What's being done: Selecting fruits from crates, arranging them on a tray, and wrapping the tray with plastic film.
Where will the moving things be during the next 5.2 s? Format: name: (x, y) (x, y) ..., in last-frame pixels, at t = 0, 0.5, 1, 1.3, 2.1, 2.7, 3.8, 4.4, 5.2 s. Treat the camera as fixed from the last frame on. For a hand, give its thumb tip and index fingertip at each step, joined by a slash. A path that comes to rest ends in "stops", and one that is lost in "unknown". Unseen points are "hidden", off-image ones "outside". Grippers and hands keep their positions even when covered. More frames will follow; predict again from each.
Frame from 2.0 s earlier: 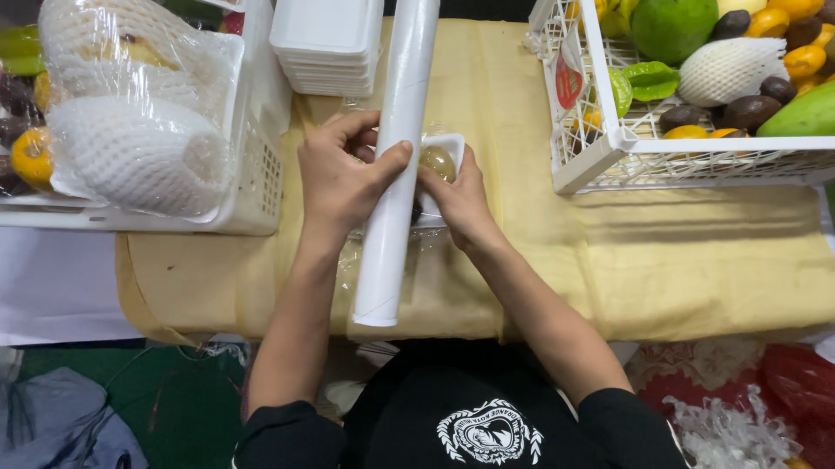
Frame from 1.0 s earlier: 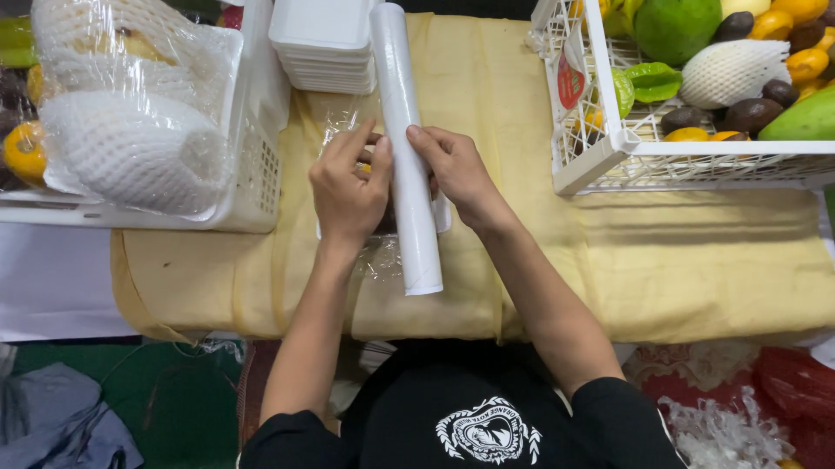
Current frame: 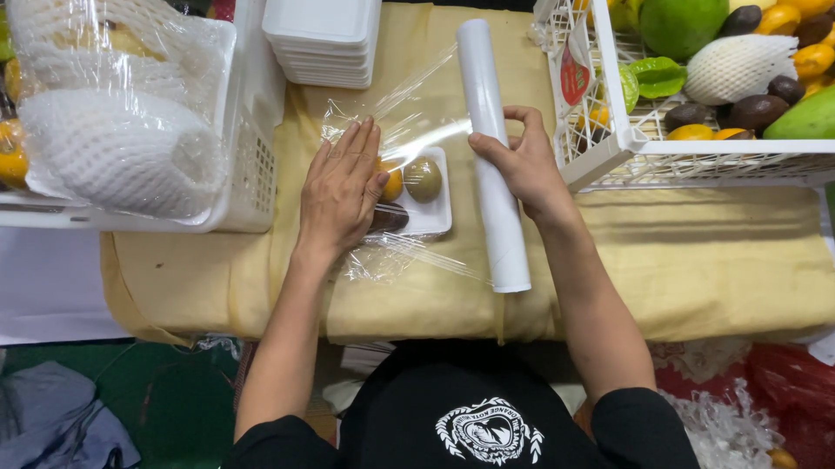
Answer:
roll of plastic film: (493, 156) (528, 163) (530, 183) (528, 183) (533, 178) stops
left hand: (388, 174)/(378, 129) (388, 170)/(381, 134) (393, 176)/(382, 138) (432, 184)/(403, 130) (489, 207)/(494, 148) (488, 208)/(493, 154) (511, 231)/(508, 209) (498, 283)/(503, 253) (509, 168)/(510, 154)
right hand: (475, 137)/(504, 117) (515, 134)/(519, 87) (513, 158)/(509, 129) (512, 169)/(506, 132) (525, 185)/(531, 141) (528, 188)/(521, 191) (531, 191)/(514, 167) (539, 194)/(520, 158) (530, 180)/(518, 168)

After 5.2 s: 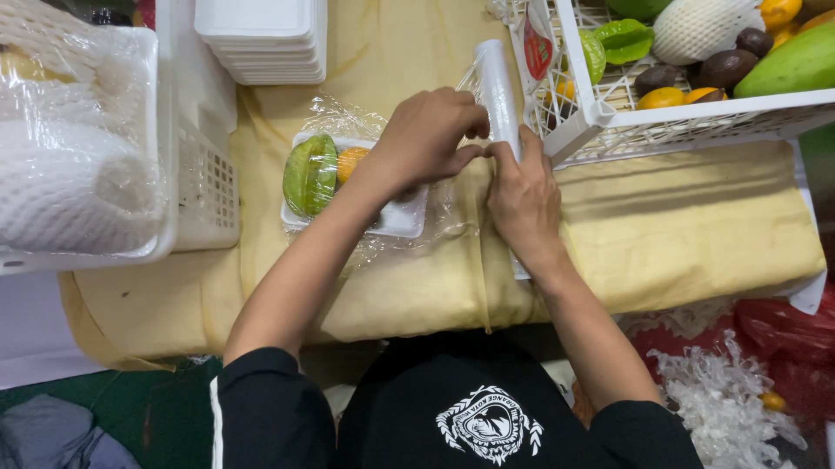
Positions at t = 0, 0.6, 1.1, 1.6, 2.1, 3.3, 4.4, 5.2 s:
roll of plastic film: (508, 160) (509, 161) (515, 175) (515, 180) (530, 180) stops
left hand: (476, 153)/(476, 138) (439, 105)/(456, 97) (402, 65)/(413, 50) (427, 28)/(411, 38) (433, 34)/(416, 43) (398, 85)/(408, 72) (376, 52)/(371, 61) (367, 65)/(369, 74)
right hand: (500, 163)/(487, 151) (503, 170)/(486, 132) (512, 194)/(491, 149) (488, 150)/(482, 106) (461, 116)/(469, 131) (458, 147)/(466, 156) (449, 159)/(455, 137) (446, 160)/(451, 135)

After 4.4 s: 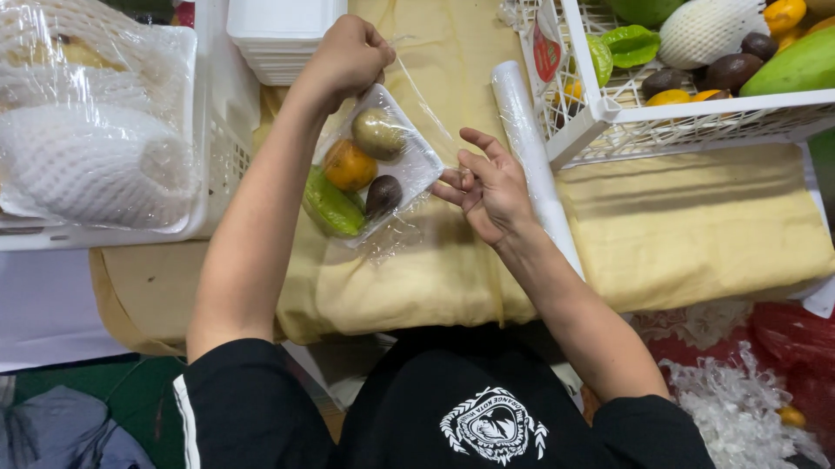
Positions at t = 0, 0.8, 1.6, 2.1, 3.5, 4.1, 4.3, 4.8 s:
white foam tray of mixed fruit: (369, 167) (370, 157) (367, 157) (360, 155) (385, 160) (382, 162) (379, 159) (396, 145)
left hand: (391, 54)/(386, 63) (382, 66)/(384, 74) (385, 48)/(388, 59) (379, 49)/(376, 60) (376, 92)/(374, 115) (408, 120)/(415, 124) (408, 127)/(419, 118) (370, 53)/(383, 104)
right hand: (458, 154)/(464, 134) (455, 156)/(461, 133) (419, 178)/(415, 188) (402, 149)/(416, 99) (397, 149)/(425, 92) (400, 161)/(420, 101) (397, 159)/(417, 102) (429, 145)/(452, 95)

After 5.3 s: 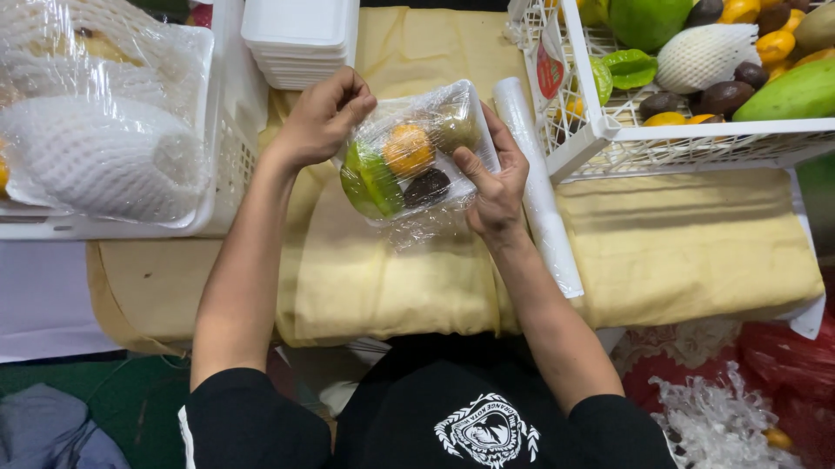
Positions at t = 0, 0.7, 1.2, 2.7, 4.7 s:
white foam tray of mixed fruit: (417, 152) (424, 153) (456, 99) (437, 117) hidden
left hand: (372, 100)/(361, 110) (379, 109)/(412, 110) (358, 173)/(413, 137) (356, 63)/(407, 47) unknown
right hand: (455, 150)/(479, 104) (489, 137)/(501, 97) (518, 109)/(541, 85) (468, 174)/(481, 131) (455, 148)/(460, 65)

